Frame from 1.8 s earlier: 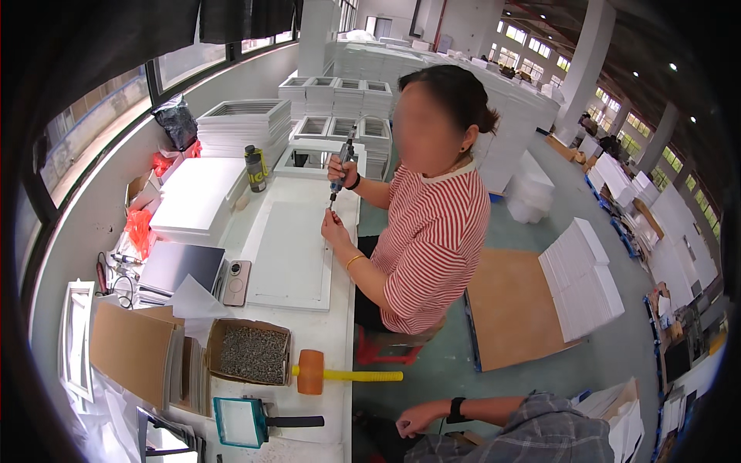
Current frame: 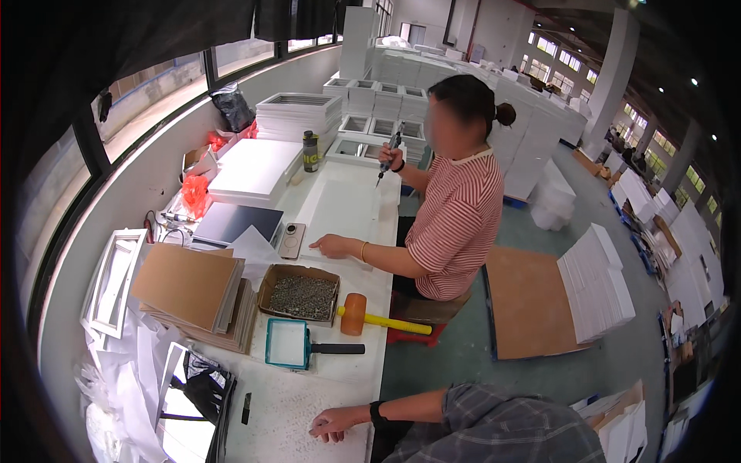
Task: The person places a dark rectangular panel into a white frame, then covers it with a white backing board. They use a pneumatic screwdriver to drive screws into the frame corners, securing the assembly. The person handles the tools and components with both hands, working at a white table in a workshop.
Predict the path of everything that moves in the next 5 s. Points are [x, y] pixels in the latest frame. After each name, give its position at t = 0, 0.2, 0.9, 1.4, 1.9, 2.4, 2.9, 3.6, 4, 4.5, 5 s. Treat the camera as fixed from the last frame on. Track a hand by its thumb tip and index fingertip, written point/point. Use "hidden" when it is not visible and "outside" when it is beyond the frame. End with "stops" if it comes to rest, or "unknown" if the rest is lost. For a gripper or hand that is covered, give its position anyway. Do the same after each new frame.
white rectangular frame: hidden outside [302, 443] [299, 443] [305, 446] outside [312, 450] outside outside outside outside
dark-backed mirror panel: [193, 402] [193, 402] [193, 402] [193, 402] [193, 402] [198, 402] [197, 398] [194, 428] outside outside outside
left hand: outside outside outside [220, 444]/[191, 429] [208, 433]/[196, 421] [214, 436]/[202, 422] [205, 438]/[196, 427] outside outside outside outside
right hand: [311, 431]/[318, 438] [321, 439]/[308, 439] [320, 427]/[314, 415] [324, 435]/[316, 419] [323, 433]/[317, 419] [327, 430]/[322, 415] [326, 428]/[322, 415] [360, 391]/[354, 363] [322, 451]/[306, 433] [317, 433]/[314, 433] [309, 429]/[308, 428]

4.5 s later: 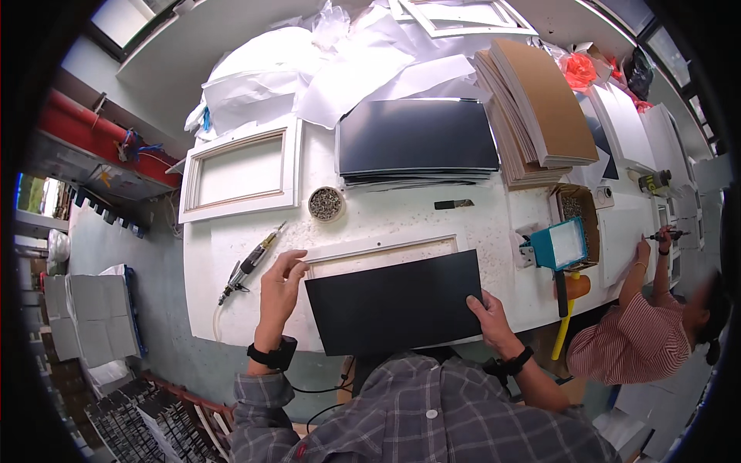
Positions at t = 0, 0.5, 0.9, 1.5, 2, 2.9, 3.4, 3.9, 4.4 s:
dark-backed mirror panel: [395, 303] [391, 288] [392, 290] [387, 287] [386, 281] [385, 271] stops
left hand: [304, 270]/[304, 258] [303, 296]/[294, 280] [309, 300]/[297, 279] [316, 302]/[290, 276] [433, 290]/[434, 254] [350, 318]/[337, 274] [348, 317]/[334, 269] [336, 320]/[334, 271] [486, 290]/[483, 241]
right hand: [470, 296]/[461, 289] [457, 279]/[451, 275] [455, 280]/[449, 276] [447, 279]/[467, 282] [463, 312]/[475, 302] [456, 308]/[473, 279] [452, 303]/[466, 268] [451, 302]/[453, 271] [543, 280]/[557, 275]

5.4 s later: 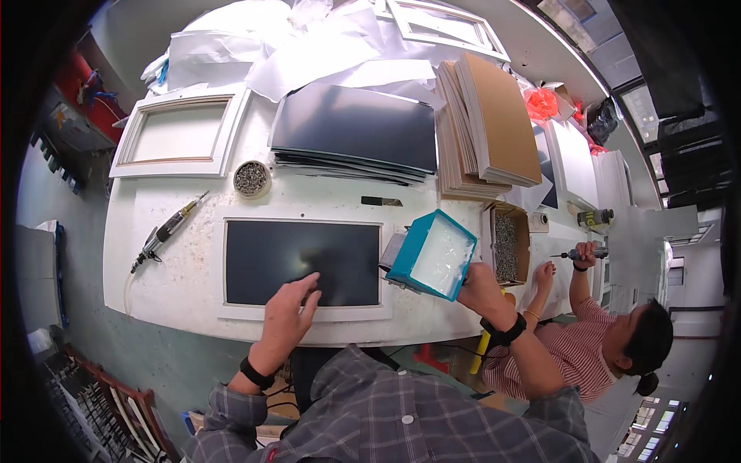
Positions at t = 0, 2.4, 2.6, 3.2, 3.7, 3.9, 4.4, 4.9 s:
teal glue roller with black handle: [433, 255] [380, 286] [338, 289] [246, 248] [339, 267] [404, 276] [525, 270] [499, 257]
left hand: [317, 297]/[315, 276] [230, 280]/[212, 259] [218, 282]/[211, 258] [224, 284]/[205, 256] [228, 286]/[209, 258] [225, 284]/[207, 257] stops
right hand: [452, 284]/[456, 281] [410, 301]/[417, 292] [373, 300]/[376, 290] [278, 271]/[282, 258] [370, 286]/[374, 272] [422, 303]/[430, 295] [503, 298]/[507, 302] [478, 286]/[487, 288]

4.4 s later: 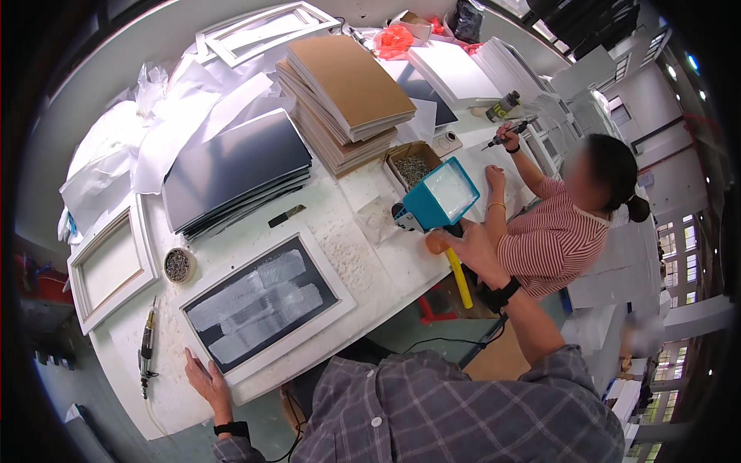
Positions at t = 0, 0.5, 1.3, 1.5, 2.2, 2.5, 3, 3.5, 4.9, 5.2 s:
teal glue roller with black handle: [441, 196] [415, 198] [400, 205] stops
backing board, white with brown reverse: [350, 80] [350, 80] [350, 80] [350, 80] [353, 79] [351, 77] [358, 59] [312, 28] [274, 361] [258, 334]
left hand: [210, 362]/[186, 349] [210, 362]/[186, 349] [204, 365]/[184, 350] [199, 353]/[169, 333] [358, 135]/[335, 121] [363, 139]/[335, 120] [370, 126]/[344, 109] [329, 151]/[307, 126] [196, 389]/[210, 372] [172, 368]/[182, 350]
right hand: [440, 232]/[449, 232] [414, 234]/[427, 230] [397, 240]/[413, 234] [426, 244]/[438, 228] [396, 115]/[404, 114] [404, 100]/[412, 98] [412, 66]/[406, 72] [383, 47]/[387, 37] [353, 302]/[335, 308] [349, 298]/[341, 282]

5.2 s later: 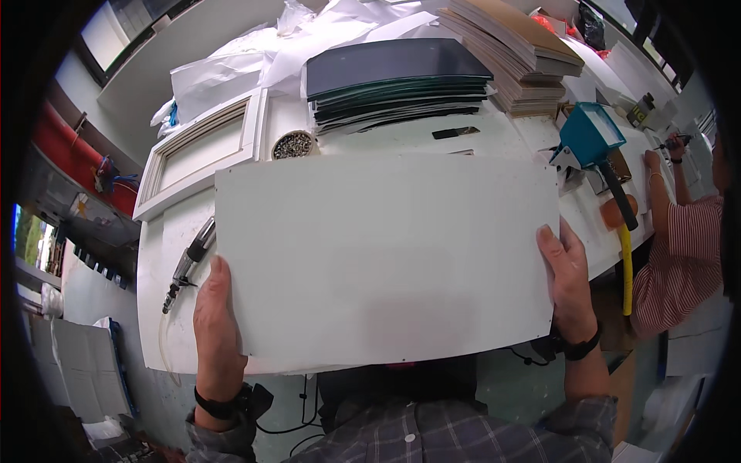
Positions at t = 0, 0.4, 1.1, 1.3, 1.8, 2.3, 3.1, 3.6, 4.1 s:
backing board, white with brown reverse: [388, 255] [516, 138] [444, 203] [427, 215] [421, 222] [419, 220] [413, 223] [389, 226] [367, 250]
left hand: [211, 260]/[245, 252] [305, 337]/[273, 296] [289, 336]/[273, 306] [293, 339]/[275, 306] [291, 340]/[274, 307] [292, 342]/[276, 309] [283, 341]/[291, 313] [288, 329]/[288, 289] [271, 354]/[271, 310]
right hand: [548, 223]/[529, 210] [643, 188]/[627, 181] [555, 169]/[556, 144] [525, 157]/[523, 134] [507, 157]/[506, 133] [502, 151]/[503, 126] [502, 152]/[502, 128] [494, 155]/[494, 132] [462, 186]/[464, 159]

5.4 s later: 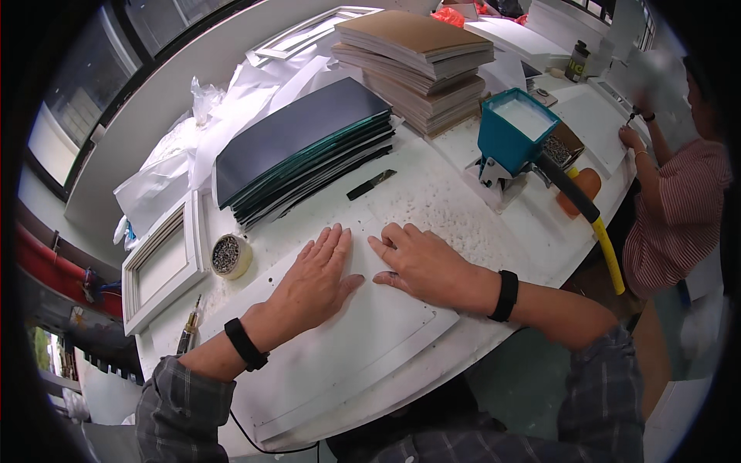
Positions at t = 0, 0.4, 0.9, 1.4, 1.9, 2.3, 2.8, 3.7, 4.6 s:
backing board, white with brown reverse: [336, 326] [339, 320] [319, 324] stops
silver pneumatic screwdriver: [189, 330] [189, 330] [189, 330] [189, 330] [189, 330] [189, 330] [189, 330] [156, 364] [184, 190]
left hand: [357, 282]/[345, 235] [369, 276]/[356, 227] [336, 317]/[308, 263] [260, 361]/[227, 318] [269, 396]/[246, 354] [274, 427]/[260, 398] [253, 357]/[230, 324] [123, 415]/[114, 405] unknown
right hand: [385, 278]/[380, 239] [398, 296]/[385, 245] [429, 310]/[411, 257] [424, 309]/[405, 261] [324, 383]/[300, 333] [303, 350]/[292, 283] [306, 347]/[289, 273] [201, 365]/[154, 324] [86, 352]/[75, 314]

